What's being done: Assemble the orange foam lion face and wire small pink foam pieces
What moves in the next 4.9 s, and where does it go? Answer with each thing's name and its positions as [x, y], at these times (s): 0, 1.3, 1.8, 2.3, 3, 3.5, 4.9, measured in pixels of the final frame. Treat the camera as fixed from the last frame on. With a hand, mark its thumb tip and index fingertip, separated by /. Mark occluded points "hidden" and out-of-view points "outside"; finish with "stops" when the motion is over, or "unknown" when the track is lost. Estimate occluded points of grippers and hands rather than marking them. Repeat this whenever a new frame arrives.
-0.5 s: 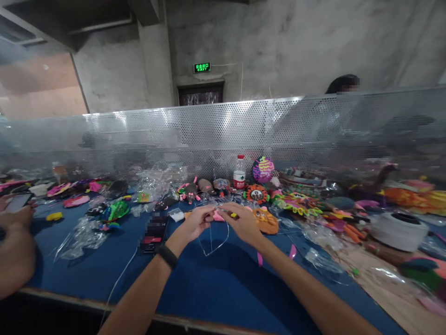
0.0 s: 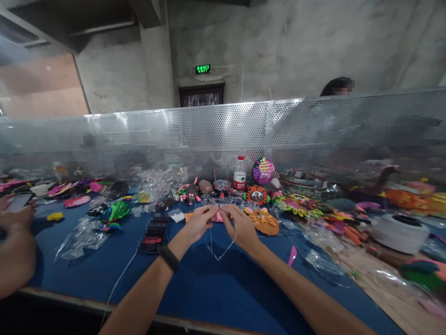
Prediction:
left hand: [221, 206]/[219, 214] [226, 216]/[228, 224] [224, 219]/[229, 220] [226, 215]/[229, 218] [225, 210]/[227, 214] [226, 206]/[225, 208] [226, 209]/[224, 212]
right hand: [221, 213]/[216, 212] [170, 271]/[174, 257] [206, 236]/[203, 215] [226, 215]/[219, 207] [227, 214]/[221, 215] [228, 208]/[223, 218] [225, 215]/[219, 214]

